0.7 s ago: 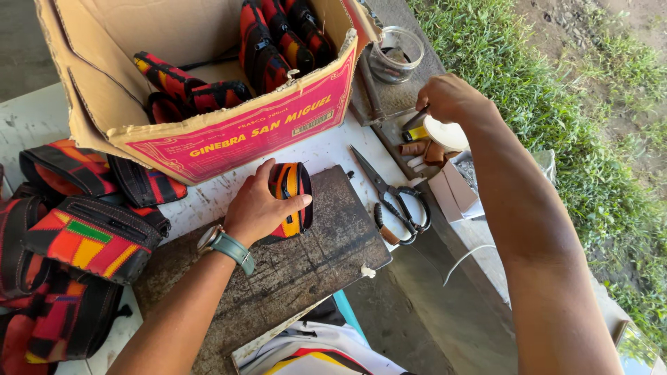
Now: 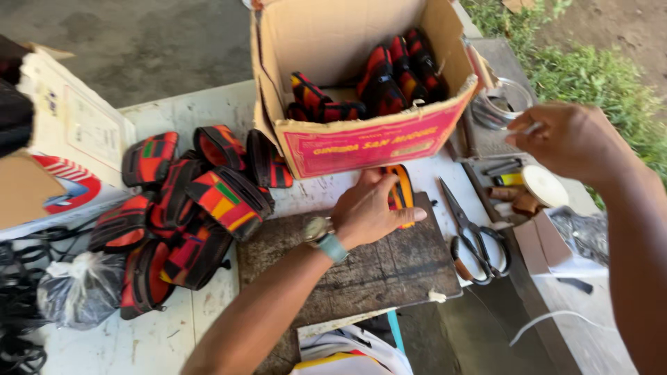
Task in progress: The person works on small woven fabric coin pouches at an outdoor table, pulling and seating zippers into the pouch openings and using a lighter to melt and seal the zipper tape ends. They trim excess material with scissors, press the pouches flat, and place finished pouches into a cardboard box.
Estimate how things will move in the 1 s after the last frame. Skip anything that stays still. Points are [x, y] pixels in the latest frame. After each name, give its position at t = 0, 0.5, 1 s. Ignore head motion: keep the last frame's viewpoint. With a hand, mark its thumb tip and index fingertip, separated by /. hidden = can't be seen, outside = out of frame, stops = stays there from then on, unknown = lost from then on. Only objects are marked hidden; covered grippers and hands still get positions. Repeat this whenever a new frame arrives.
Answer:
red patchwork pouch with green patch: [308, 96] [323, 104] [348, 120]
left hand: [420, 215]/[396, 176] [323, 93]/[322, 89] [312, 60]/[325, 52]
right hand: [513, 136]/[514, 131] [465, 192]/[468, 180] [464, 161]/[469, 130]

